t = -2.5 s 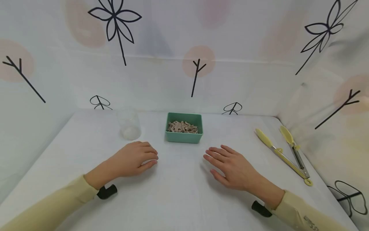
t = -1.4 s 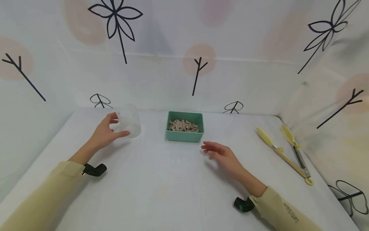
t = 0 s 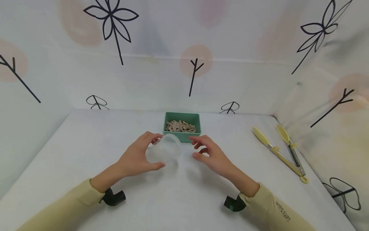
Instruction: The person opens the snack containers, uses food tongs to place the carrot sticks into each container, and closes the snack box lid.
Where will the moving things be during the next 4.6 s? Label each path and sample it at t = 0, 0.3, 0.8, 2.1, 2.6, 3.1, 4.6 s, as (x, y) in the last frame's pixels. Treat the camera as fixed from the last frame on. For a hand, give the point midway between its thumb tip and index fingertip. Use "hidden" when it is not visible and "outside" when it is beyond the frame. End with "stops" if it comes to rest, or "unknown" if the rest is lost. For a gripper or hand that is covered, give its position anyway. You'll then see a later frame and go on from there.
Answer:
clear plastic jar: (163, 153) (175, 156) (180, 157) (177, 155) (177, 157) (177, 157) (174, 152)
clear round lid: (171, 145) (188, 153) (192, 152) (191, 152) (191, 156) (191, 156) (196, 155)
left hand: (169, 151) (183, 158) (188, 156) (184, 156) (183, 157) (184, 158) (181, 152)
right hand: (196, 146) (191, 149) (193, 148) (194, 146) (192, 154) (194, 153) (200, 154)

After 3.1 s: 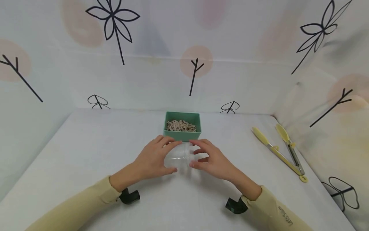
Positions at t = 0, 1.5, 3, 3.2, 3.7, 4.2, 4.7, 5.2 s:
clear plastic jar: (178, 156) (174, 151) (152, 145) (149, 143) (147, 141) (148, 140) (148, 137) (148, 136)
clear round lid: (191, 155) (196, 154) (213, 158) stops
left hand: (184, 157) (181, 151) (158, 140) (155, 139) (152, 134) (154, 131) stops
right hand: (194, 152) (201, 153) (215, 157) (217, 156) (253, 138) (291, 144) (291, 153) (291, 154)

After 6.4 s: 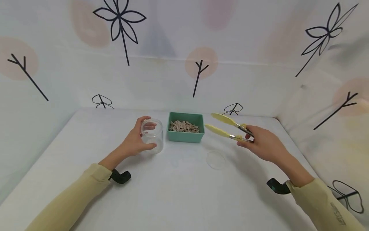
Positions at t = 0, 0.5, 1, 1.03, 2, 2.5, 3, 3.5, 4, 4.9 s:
yellow food tongs: (239, 132) (222, 128) (208, 124) (207, 124) (209, 120) (211, 117) (212, 116) (201, 108) (188, 111) (189, 111)
bunch of brown snack sticks: hidden hidden hidden hidden (180, 120) (181, 117) (182, 115) (167, 109) (156, 118) (156, 143)
right hand: (246, 141) (231, 135) (217, 126) (216, 126) (218, 121) (220, 120) (221, 119) (211, 112) (198, 114) (198, 116)

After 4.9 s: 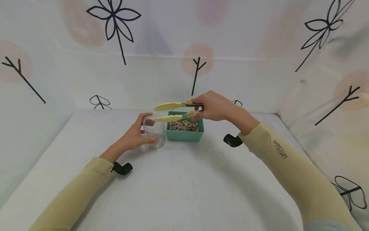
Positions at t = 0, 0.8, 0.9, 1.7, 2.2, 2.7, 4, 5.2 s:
yellow food tongs: (187, 110) (208, 119) (206, 119) (202, 119) (210, 114) (205, 109) (197, 111) (204, 120)
bunch of brown snack sticks: hidden hidden hidden (174, 124) (182, 116) (173, 112) hidden hidden
right hand: (197, 114) (217, 120) (215, 121) (211, 122) (220, 117) (214, 114) (205, 115) (213, 122)

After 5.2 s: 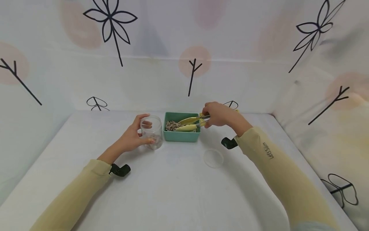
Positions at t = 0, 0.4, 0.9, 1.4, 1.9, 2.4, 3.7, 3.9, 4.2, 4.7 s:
yellow food tongs: (200, 121) (200, 122) (206, 117) (206, 114) (206, 113) (194, 107) (183, 115) (183, 114) (189, 112) (204, 117)
bunch of brown snack sticks: hidden (174, 126) (178, 120) (177, 116) (177, 115) (161, 107) (152, 118) (152, 139) hidden hidden
right hand: (209, 123) (209, 124) (216, 120) (216, 116) (216, 115) (203, 110) (191, 117) (191, 116) (197, 114) (212, 119)

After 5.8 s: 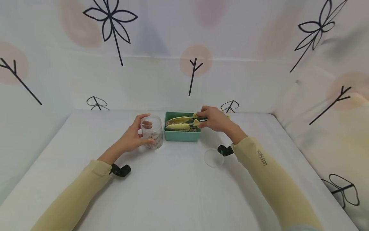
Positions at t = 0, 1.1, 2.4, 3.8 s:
yellow food tongs: (194, 121) (206, 114) (182, 114) (198, 120)
bunch of brown snack sticks: (169, 124) (176, 115) (150, 124) hidden
right hand: (202, 121) (215, 114) (191, 115) (205, 121)

